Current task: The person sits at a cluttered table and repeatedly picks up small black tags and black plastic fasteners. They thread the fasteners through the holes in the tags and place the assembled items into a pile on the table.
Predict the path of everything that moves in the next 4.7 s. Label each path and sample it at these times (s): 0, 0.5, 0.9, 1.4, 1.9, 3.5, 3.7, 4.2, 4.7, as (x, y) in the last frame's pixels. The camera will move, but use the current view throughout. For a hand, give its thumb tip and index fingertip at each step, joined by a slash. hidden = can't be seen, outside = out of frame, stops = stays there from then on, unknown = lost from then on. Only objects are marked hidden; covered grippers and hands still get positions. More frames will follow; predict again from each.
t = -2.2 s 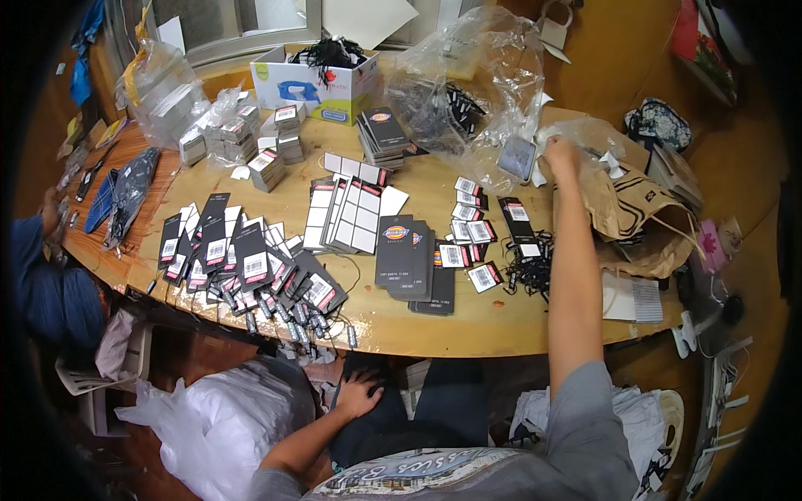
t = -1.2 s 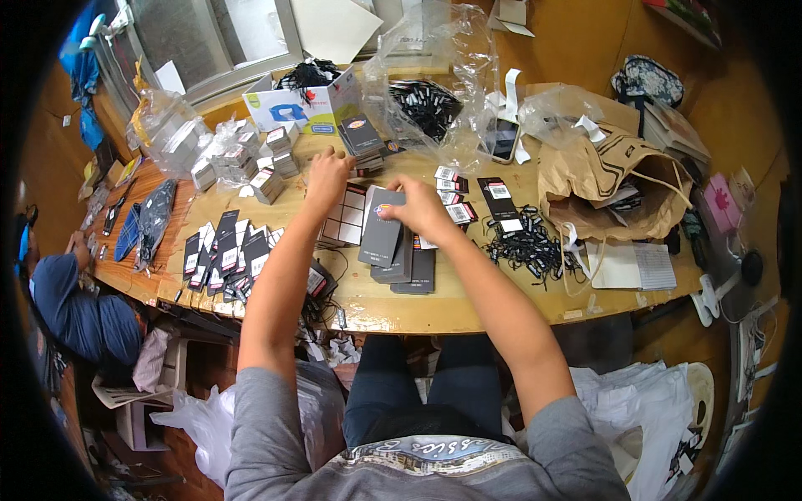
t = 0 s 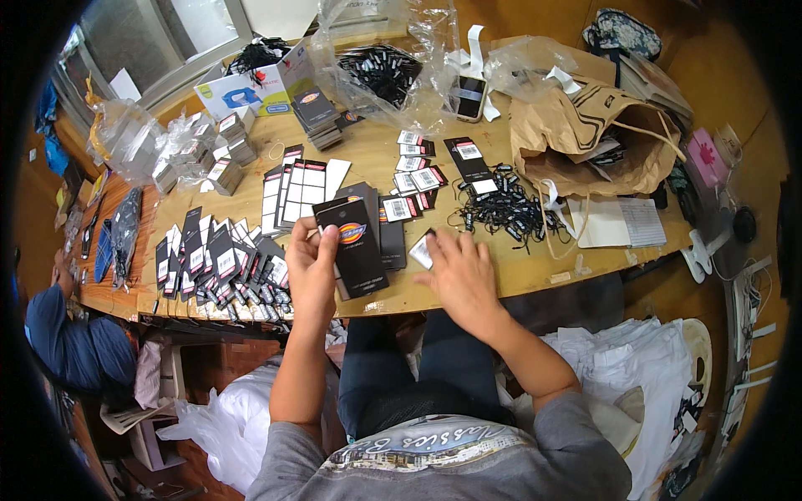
black Dickies logo tag: (351, 247) (404, 292) (400, 302) (409, 310) (416, 322) (430, 307) (429, 313) (411, 331) (421, 355)
long tag with white grid: (331, 207) (396, 242) (380, 255) (393, 264) (400, 274) (447, 265) (446, 275) (423, 295) (435, 320)
small barcode tag: (425, 250) (442, 277) (406, 286) (414, 295) (421, 307) (445, 302) (442, 311) (422, 324) (428, 349)
black string fastener: hidden hidden hidden (477, 233) hidden (463, 250) (467, 256) (460, 254) (458, 288)
left hand: (332, 226)/(328, 220) (397, 263)/(398, 246) (390, 274)/(390, 258) (400, 286)/(401, 269) (408, 297)/(410, 278) (445, 287)/(455, 277) (441, 296)/(451, 285) (418, 313)/(423, 310) (425, 339)/(421, 335)
right hand: (419, 281)/(435, 242) (454, 300)/(445, 273) (477, 231)/(484, 228) (488, 215)/(488, 210) (486, 236)/(480, 231) (515, 188)/(515, 181) (521, 180)/(522, 174) (528, 192)/(527, 187) (504, 236)/(498, 229)

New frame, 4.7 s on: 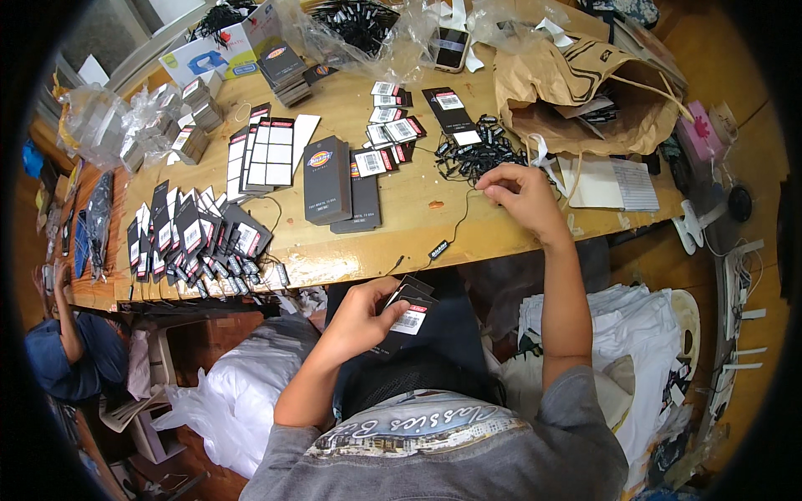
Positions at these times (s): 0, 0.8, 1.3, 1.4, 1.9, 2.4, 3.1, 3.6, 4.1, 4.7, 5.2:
black Dickies logo tag: (403, 319) (378, 285) (396, 237) (400, 235) (389, 222) (400, 219) (402, 211) (395, 211) (404, 215) (390, 231) (391, 236)
long tag with white grid: (415, 284) (353, 246) (373, 198) (376, 198) (376, 214) (379, 215) (384, 217) (385, 207) (382, 225) (378, 246) (362, 209)
small barcode tag: (409, 317) (381, 271) (411, 224) (413, 218) (415, 209) (416, 207) (419, 202) (414, 205) (414, 205) (407, 200) (418, 217)
black string fastener: (439, 249) (456, 226) (434, 243) (431, 239) (431, 233) (431, 234) (423, 232) (417, 231) (414, 246) (418, 246) (401, 206)
left hand: (405, 306)/(401, 302) (365, 264)/(367, 238) (405, 220)/(388, 200) (407, 221)/(391, 201) (399, 221)/(391, 201) (407, 229)/(408, 201) (393, 233)/(389, 200) (381, 220)/(388, 195) (382, 232)/(402, 195) (396, 211)/(400, 198) (343, 192)/(341, 194)
right hand: (488, 192)/(481, 184) (481, 177)/(476, 160) (427, 205)/(426, 194) (429, 202)/(428, 193) (432, 206)/(437, 204) (429, 202)/(433, 200) (430, 211)/(438, 204) (421, 219)/(433, 210) (423, 222)/(432, 215) (411, 213)/(425, 207) (433, 217)/(432, 211)

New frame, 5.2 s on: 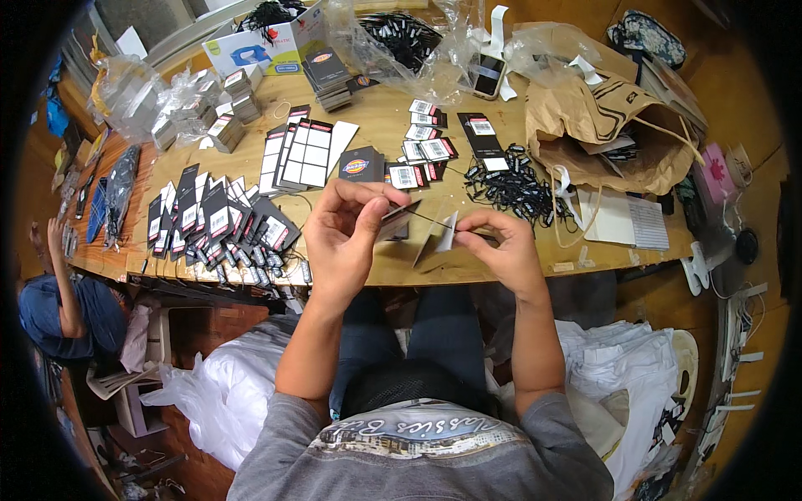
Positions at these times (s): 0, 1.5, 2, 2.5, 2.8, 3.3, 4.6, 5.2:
black Dickies logo tag: (420, 248) hidden hidden (456, 311) (459, 341) (413, 314) (199, 213) (199, 213)
long tag with white grid: (396, 219) (388, 279) (410, 301) (456, 314) (463, 375) hidden hidden hidden
small barcode tag: (447, 233) hidden hidden hidden (464, 305) (413, 319) (205, 216) (205, 216)
black string fastener: (432, 220) (448, 258) (449, 276) (493, 260) (465, 259) (435, 280) hidden hidden
black Dickies logo tag: (357, 169) (357, 169) (357, 169) (357, 169) (357, 169) (357, 169) (353, 181) (334, 164)
long tag with white grid: hidden hidden hidden hidden hidden hidden (306, 134) (345, 221)
left hand: (383, 201)/(381, 202) (431, 265)/(410, 229) (440, 280)/(411, 216) (449, 308)/(467, 248) (464, 313)/(484, 303) (400, 322)/(407, 300) (311, 113)/(310, 84) (322, 130)/(327, 118)
right hand: (459, 235)/(459, 229) (460, 259)/(462, 244) (460, 278)/(464, 263) (499, 263)/(502, 247) (470, 251)/(471, 247) (443, 275)/(443, 270) (352, 175)/(360, 138) (411, 175)/(408, 154)

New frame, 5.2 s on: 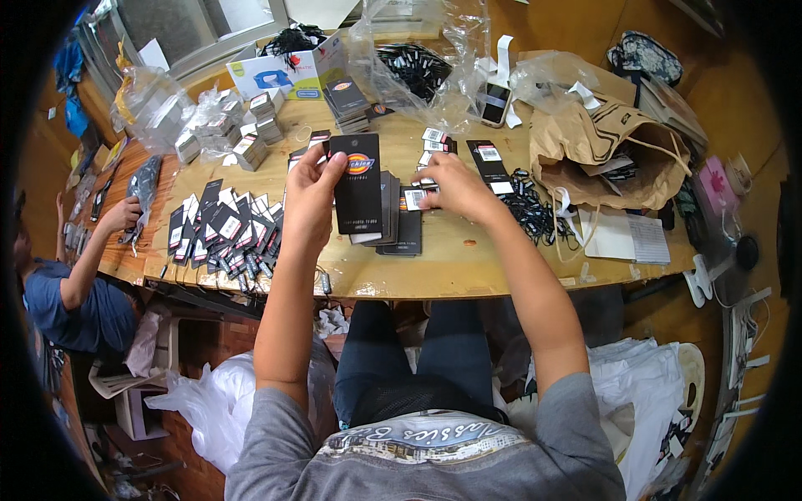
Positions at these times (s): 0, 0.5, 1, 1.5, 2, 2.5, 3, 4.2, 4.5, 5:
black Dickies logo tag: (357, 184) (382, 221) (392, 242) (423, 249) (454, 270) (445, 291) (437, 273) (449, 293) (432, 285) (443, 292)
long tag with white grid: (363, 237) (402, 262) (423, 273) (437, 287) (450, 308) (439, 334) (448, 321) (449, 340) (436, 335) (444, 343)
small barcode tag: (419, 198) (444, 166) (389, 231) (424, 235) (460, 256) (451, 274) (434, 252) (453, 275) (433, 266) (446, 273)
black string fastener: hidden hidden (476, 214) (448, 194) (457, 223) (447, 243) (415, 218) (429, 234) (401, 224) (421, 233)
left hand: (345, 154)/(349, 144) (361, 200)/(365, 197) (371, 229)/(372, 222) (412, 223)/(416, 206) (447, 248)/(460, 235) (439, 263)/(454, 251) (414, 241)/(428, 217) (433, 269)/(441, 243) (419, 264)/(428, 236) (430, 268)/(438, 239)
right hand: (423, 198)/(421, 178) (452, 170)/(453, 150) (462, 193)/(467, 189) (465, 147)/(465, 147) (473, 156)/(471, 154) (484, 151)/(487, 146) (442, 261)/(435, 254) (472, 257)/(467, 233) (458, 276)/(451, 262) (452, 270)/(445, 240)

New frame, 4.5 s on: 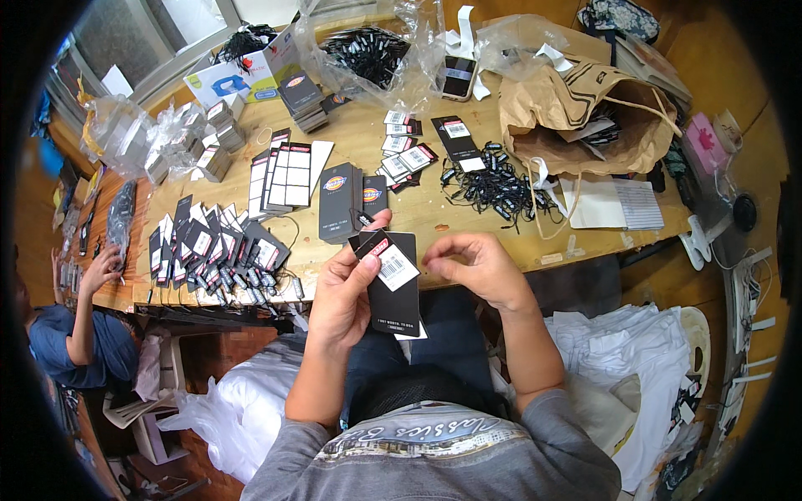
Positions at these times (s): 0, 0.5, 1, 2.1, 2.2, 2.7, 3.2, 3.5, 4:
black Dickies logo tag: (393, 284) (410, 289) (405, 288) (396, 268) (385, 261) (395, 257) (414, 268) (408, 262) (414, 259)
long tag with white grid: (411, 333) (421, 341) (418, 338) hidden hidden hidden (336, 285) hidden hidden
small barcode tag: (392, 264) (412, 270) (405, 265) (410, 246) (409, 243) (420, 241) (425, 242) (427, 243) (420, 238)
black string fastener: (365, 218) (387, 224) (387, 227) (442, 289) hidden hidden hidden hidden hidden
left hand: (384, 260)/(392, 228) (397, 263)/(404, 230) (392, 259)/(400, 229) (410, 257)/(398, 222) (404, 254)/(394, 224) (411, 256)/(400, 240) (404, 270)/(409, 248) (407, 263)/(400, 254) (401, 269)/(398, 263)
right hand: (431, 266)/(422, 251) (425, 260)/(414, 228) (484, 221)/(483, 216) (440, 245)/(431, 231) (443, 246)/(440, 232) (433, 249)/(441, 247) (435, 253)/(444, 256) (433, 250)/(441, 253) (435, 245)/(446, 244)

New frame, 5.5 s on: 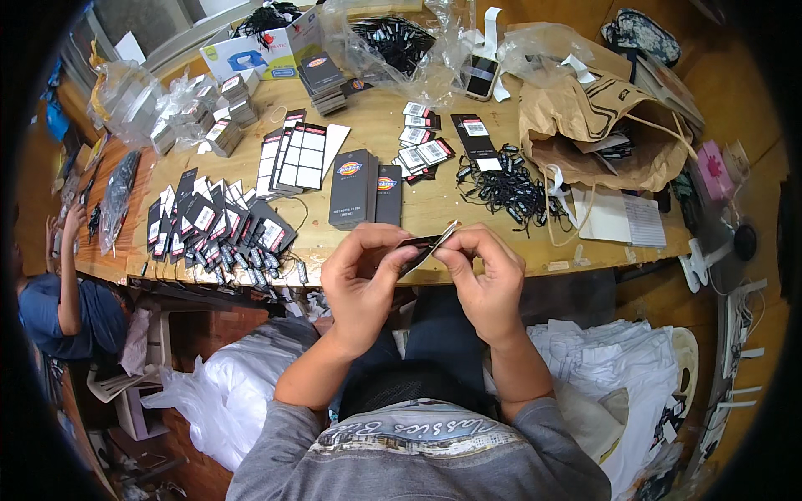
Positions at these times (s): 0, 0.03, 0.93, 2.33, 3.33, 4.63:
black Dickies logo tag: (419, 249) (419, 249) (421, 273) (439, 263) hidden (423, 331)
long tag with white grid: hidden hidden (411, 287) (394, 247) (399, 271) (400, 342)
small barcode tag: (442, 237) (442, 237) (439, 243) hidden hidden (456, 319)
left hand: (403, 249)/(403, 238) (405, 250)/(404, 239) (417, 257)/(420, 251) (370, 229)/(375, 219) (446, 261)/(442, 226) (454, 307)/(454, 256)
right hand: (442, 247)/(454, 247) (441, 248)/(453, 248) (441, 252)/(456, 250) (475, 252)/(471, 240) (469, 257)/(463, 244) (480, 262)/(473, 249)

